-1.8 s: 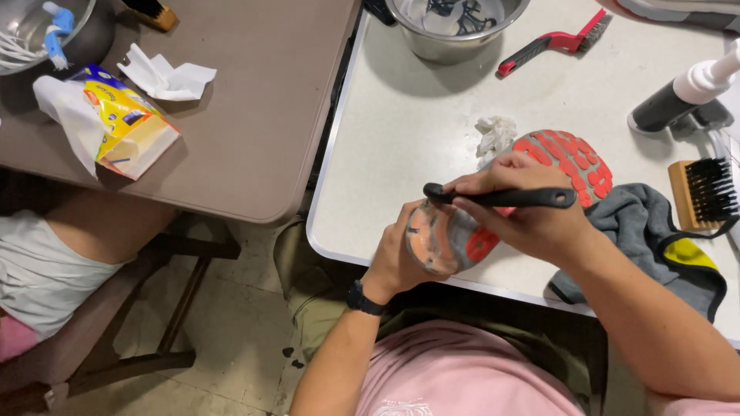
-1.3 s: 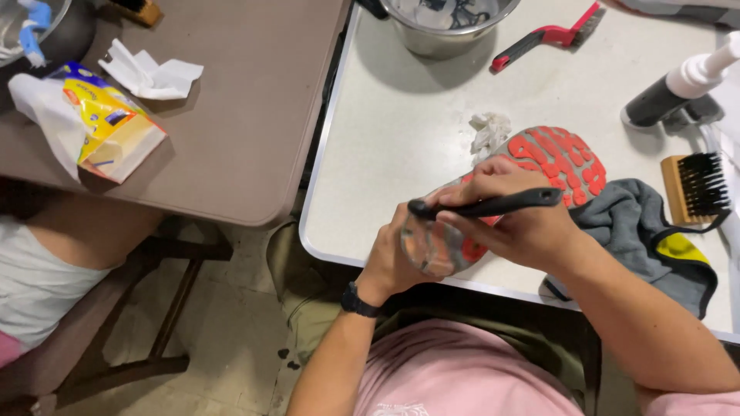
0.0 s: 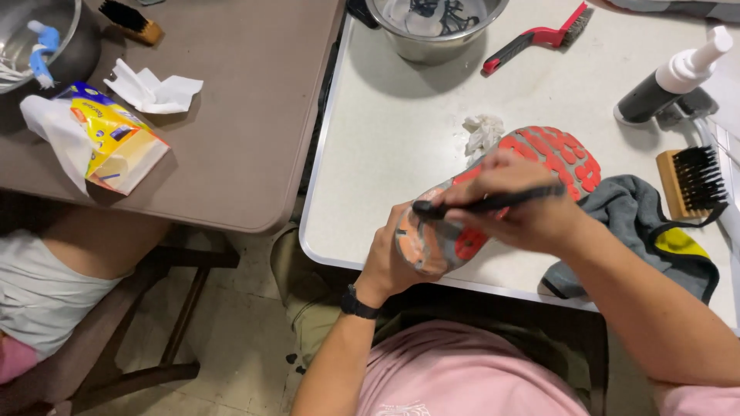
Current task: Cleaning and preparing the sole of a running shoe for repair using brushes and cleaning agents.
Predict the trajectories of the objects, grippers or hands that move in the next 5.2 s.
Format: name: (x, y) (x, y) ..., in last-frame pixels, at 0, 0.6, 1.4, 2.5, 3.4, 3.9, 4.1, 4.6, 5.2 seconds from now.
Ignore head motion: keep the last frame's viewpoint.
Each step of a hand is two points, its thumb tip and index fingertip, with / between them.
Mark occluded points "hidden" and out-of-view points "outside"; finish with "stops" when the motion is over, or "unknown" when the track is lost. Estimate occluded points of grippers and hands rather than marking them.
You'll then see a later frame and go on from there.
running shoe with red and orange sole: (495, 196) (500, 197) (494, 195) (498, 201) (496, 197) (500, 197) (498, 196) (499, 197) (479, 197)
small black detail brush: (489, 202) (501, 206) (514, 202) (479, 213) (481, 199) (478, 196) (457, 246) (472, 282) (636, 151)
left hand: (453, 263)/(422, 210) (447, 268)/(425, 205) (447, 272)/(421, 204) (443, 267)/(418, 230) (447, 263)/(419, 217) (446, 261)/(424, 212) (456, 256)/(431, 203) (454, 272)/(433, 206) (437, 260)/(423, 205)
right hand: (446, 214)/(452, 203) (458, 222)/(456, 207) (468, 212)/(473, 205) (439, 230)/(455, 222) (435, 214)/(446, 208) (443, 214)/(454, 203) (435, 251)/(422, 238) (432, 289)/(423, 275) (609, 144)/(602, 139)

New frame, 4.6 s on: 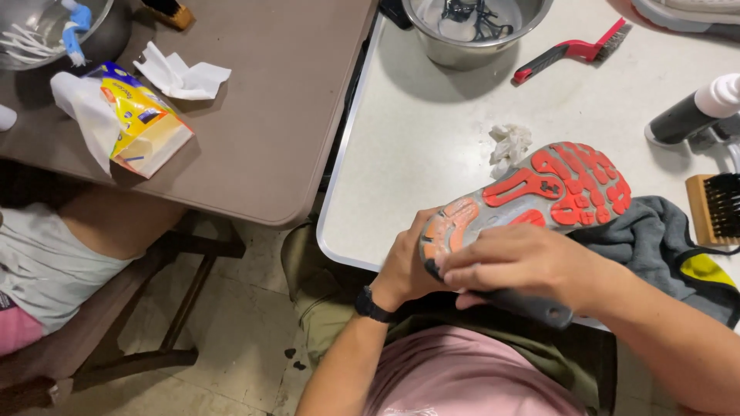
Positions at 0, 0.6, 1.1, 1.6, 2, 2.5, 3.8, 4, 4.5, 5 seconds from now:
running shoe with red and orange sole: (520, 208) (499, 206) (489, 199) (495, 203) (494, 202) (479, 195) (470, 194) (474, 192) (490, 204) (484, 199)
small black detail brush: (499, 294) (665, 173) (613, 176) stops
grey and yellow microfiber cloth: (653, 247) (653, 247) (653, 247) (713, 265) (706, 196) (615, 243) (601, 270) stops
small crumpled white tissue: (510, 146) (510, 146) (510, 146) (510, 146) (510, 146) (510, 146) (507, 165) (503, 167) (526, 204) (514, 188)
left hand: (469, 280)/(451, 212) (452, 267)/(442, 211) (440, 261)/(427, 214) (448, 260)/(444, 210) (453, 261)/(443, 207) (457, 260)/(419, 205) (463, 243)/(432, 208) (460, 237)/(435, 205) (465, 252)/(439, 212) (457, 248)/(433, 209)
right hand: (456, 297)/(447, 282) (638, 163)/(632, 157) (663, 205)/(671, 173) outside (649, 179)/(666, 155) (573, 247)/(582, 215) (522, 179)/(500, 163) (514, 181)/(505, 170) (534, 225)/(527, 206) (520, 203)/(517, 185)

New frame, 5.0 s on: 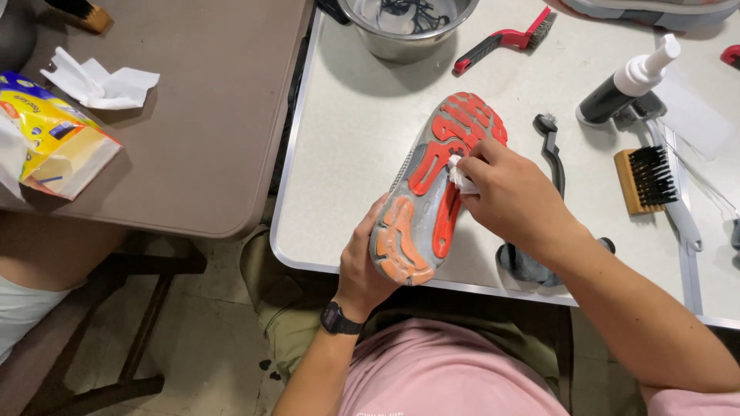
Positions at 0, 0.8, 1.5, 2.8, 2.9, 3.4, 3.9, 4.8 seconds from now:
small crumpled white tissue: (461, 174) (451, 268) (434, 260) (417, 200) (421, 200) (485, 197) (443, 197) (402, 284)
left hand: (414, 239)/(384, 203) (432, 247)/(394, 207) (415, 240)/(389, 206) (422, 242)/(390, 205) (423, 243)/(390, 205) (418, 249)/(388, 210) (423, 253)/(388, 209) (410, 242)/(388, 208)
right hand: (472, 188)/(467, 171) (476, 266)/(441, 261) (444, 258)/(431, 253) (435, 199)/(413, 192) (445, 206)/(422, 201) (495, 196)/(483, 185) (465, 205)/(441, 183) (418, 280)/(400, 285)

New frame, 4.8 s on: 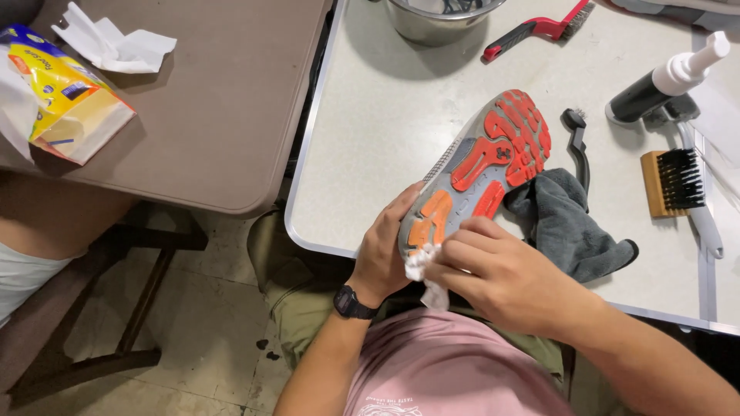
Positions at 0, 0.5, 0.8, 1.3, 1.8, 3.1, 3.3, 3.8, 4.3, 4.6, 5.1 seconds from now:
small crumpled white tissue: (427, 273) (407, 235) (423, 293) (422, 235) (421, 252) (426, 270) (446, 287) (433, 286) (426, 261) (438, 290) (408, 263)
left hand: (432, 232)/(413, 194) (461, 256)/(423, 195) (432, 229)/(416, 195) (463, 257)/(421, 192) (439, 235)/(416, 196) (443, 241)/(420, 197) (449, 248)/(425, 199) (440, 233)/(422, 193) stops
right hand: (447, 270)/(425, 273) (436, 242)/(414, 226) (455, 296)/(426, 283) (453, 231)/(434, 222) (451, 256)/(440, 239) (457, 272)/(434, 253) (474, 289)/(450, 271) (466, 288)/(436, 271) (439, 257)/(420, 240) (458, 275)/(438, 271) (423, 258)/(409, 249)

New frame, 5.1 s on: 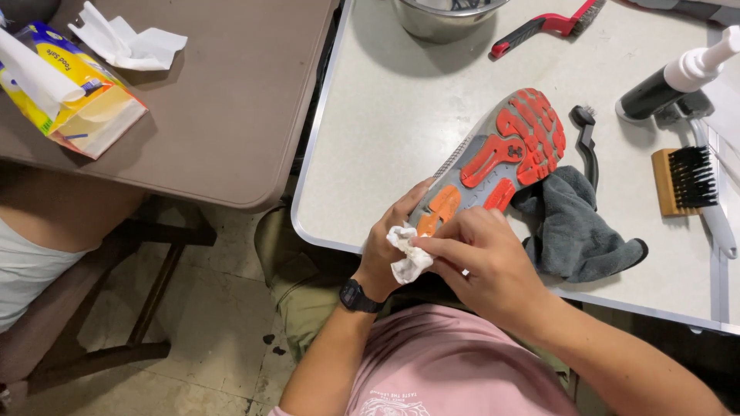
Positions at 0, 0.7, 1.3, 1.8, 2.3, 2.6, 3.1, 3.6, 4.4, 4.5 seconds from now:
running shoe with red and orange sole: (486, 178) (456, 172) (476, 176) (492, 169) (485, 174) (477, 175) (503, 152) (526, 146) (521, 146) (520, 148)
grey and yellow microfiber cloth: (573, 226) (573, 226) (592, 198) (449, 203) (566, 250) (641, 206) (514, 176) (482, 156) (487, 159) (479, 160)
small crumpled white tissue: (408, 254) (550, 99) (611, 90) stops
left hand: (441, 226)/(422, 189) (433, 242)/(404, 186) (460, 229)/(429, 194) (463, 246)/(425, 200) (460, 239)/(435, 185) (461, 243)/(427, 185) (466, 223)/(442, 152) (474, 211)/(461, 150) (469, 198)/(456, 151) (468, 208)/(456, 158)
right hand: (426, 253)/(412, 244) (586, 125)/(603, 89) (585, 235)/(611, 224) (459, 260)/(447, 232) (593, 222)/(561, 198) (664, 208)/(681, 192) (472, 220)/(487, 166) (439, 220)/(434, 189) (459, 177)/(462, 167) (442, 207)/(445, 195)

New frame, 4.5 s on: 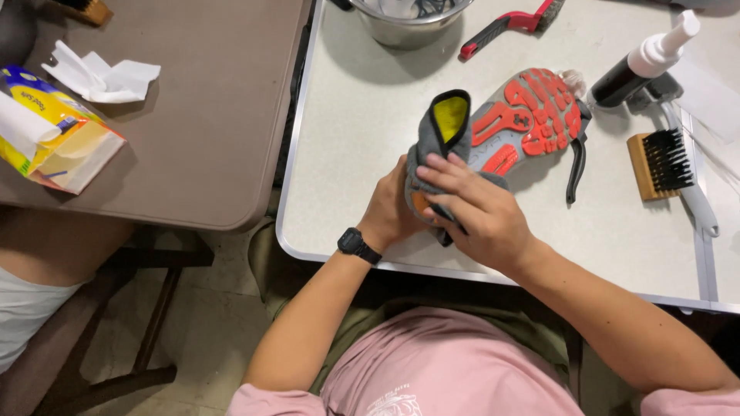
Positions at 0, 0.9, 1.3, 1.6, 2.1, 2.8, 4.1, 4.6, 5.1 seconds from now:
grey and yellow microfiber cloth: (446, 162) (456, 158) (455, 160) (599, 141) (601, 237) (573, 234) (592, 234) stops
thin metal wire tool: (715, 158) (715, 158) (715, 158) (715, 158) (715, 158) (715, 158) (715, 158) (715, 158) outside
left hand: (448, 208)/(430, 160) (446, 202)/(425, 148) (449, 213)/(429, 147) (454, 222)/(433, 142) (453, 211)/(437, 141) (444, 211)/(430, 144) (438, 206)/(424, 143) (435, 208)/(423, 143) (438, 231)/(403, 136)
right hand: (415, 211)/(418, 199) (433, 199)/(435, 173) (448, 203)/(450, 196) (665, 141)/(626, 112) (653, 175)/(597, 201) (541, 202)/(549, 184) (719, 98)/(718, 101) (705, 123)/(717, 118) (727, 83)/(716, 79)

